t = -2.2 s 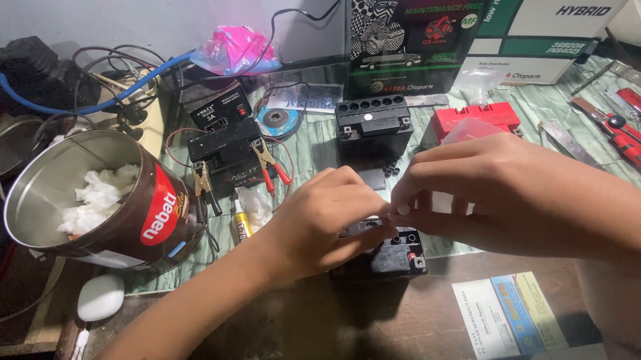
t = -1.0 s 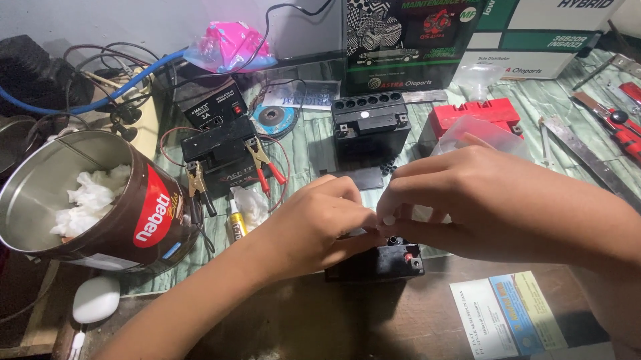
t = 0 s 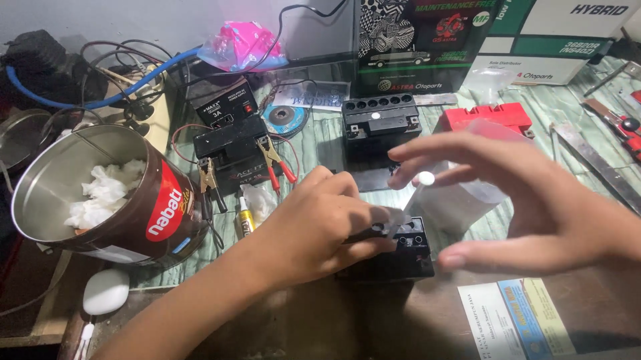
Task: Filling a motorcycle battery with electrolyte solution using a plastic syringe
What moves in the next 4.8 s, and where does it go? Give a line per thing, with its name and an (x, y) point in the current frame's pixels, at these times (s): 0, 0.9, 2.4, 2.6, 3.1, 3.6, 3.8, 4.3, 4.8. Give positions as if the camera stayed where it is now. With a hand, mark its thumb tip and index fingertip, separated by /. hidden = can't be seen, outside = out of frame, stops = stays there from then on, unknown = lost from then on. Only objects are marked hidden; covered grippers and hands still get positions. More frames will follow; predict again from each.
left hand: (387, 251)/(384, 222) (380, 294)/(365, 222) (375, 294)/(364, 223) (376, 293)/(364, 223) (375, 290)/(367, 223) (377, 289)/(382, 229) (384, 292)/(379, 219) (396, 327)/(387, 235) (402, 336)/(389, 234)
right hand: (437, 264)/(395, 157) (397, 289)/(393, 220) (399, 289)/(393, 222) (399, 290)/(398, 222) (399, 284)/(389, 225) (399, 285)/(400, 217) (404, 295)/(407, 219) (412, 291)/(401, 230) (428, 315)/(399, 235)

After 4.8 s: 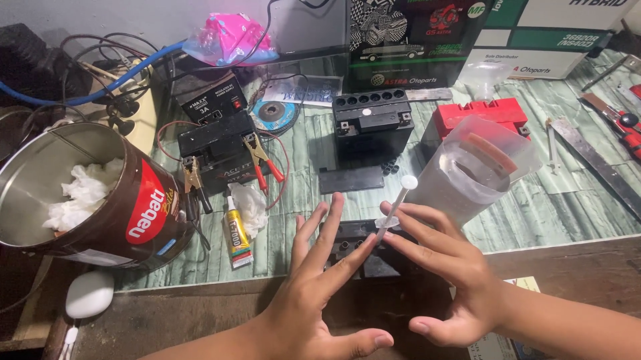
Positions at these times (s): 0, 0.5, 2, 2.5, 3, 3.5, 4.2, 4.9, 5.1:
right hand: (414, 321)/(386, 238) (437, 340)/(387, 238) (450, 358)/(392, 240) (448, 352)/(390, 240) (447, 355)/(390, 241) (445, 354)/(392, 241) (442, 353)/(391, 240) (439, 351)/(391, 240) (438, 349)/(392, 239)

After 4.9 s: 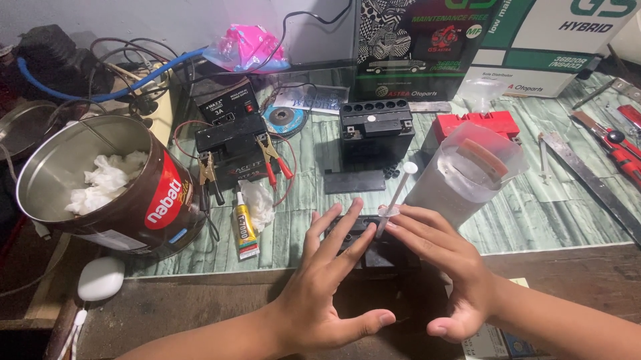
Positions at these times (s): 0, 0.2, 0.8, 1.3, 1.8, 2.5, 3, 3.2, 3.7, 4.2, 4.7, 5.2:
left hand: (390, 318)/(374, 227) (390, 318)/(375, 226) (391, 319)/(374, 224) (392, 321)/(373, 224) (391, 320)/(375, 226) (391, 316)/(377, 226) (392, 317)/(377, 224) (391, 319)/(376, 223) (392, 320)/(376, 222) (383, 307)/(369, 226) (376, 309)/(370, 240) (380, 308)/(371, 239)
right hand: (433, 328)/(392, 231) (433, 327)/(392, 230) (428, 324)/(393, 229) (426, 324)/(394, 229) (424, 320)/(392, 230) (421, 319)/(391, 232) (418, 317)/(395, 227) (415, 318)/(397, 224) (412, 315)/(398, 224) (408, 294)/(388, 232) (404, 286)/(388, 237) (399, 278)/(388, 240)

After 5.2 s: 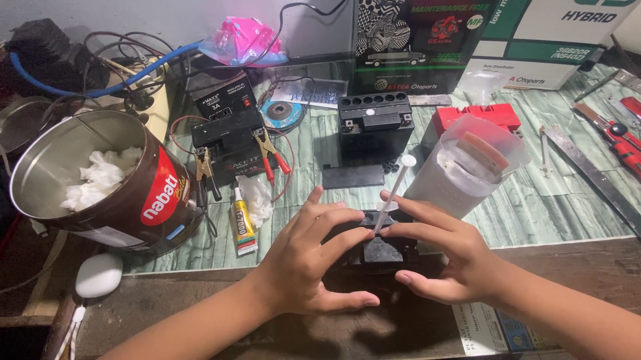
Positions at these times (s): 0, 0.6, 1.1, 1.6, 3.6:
clear plastic syringe with white plunger: (390, 200) (390, 200) (389, 203) (388, 201) (561, 157)
left hand: (378, 303)/(369, 234) (380, 295)/(368, 234) (367, 278)/(346, 207) (364, 277)/(345, 203) (362, 281)/(350, 206)
right hand: (397, 273)/(386, 235) (397, 271)/(387, 235) (466, 272)/(450, 177) (393, 131)/(370, 181) (616, 157)/outside

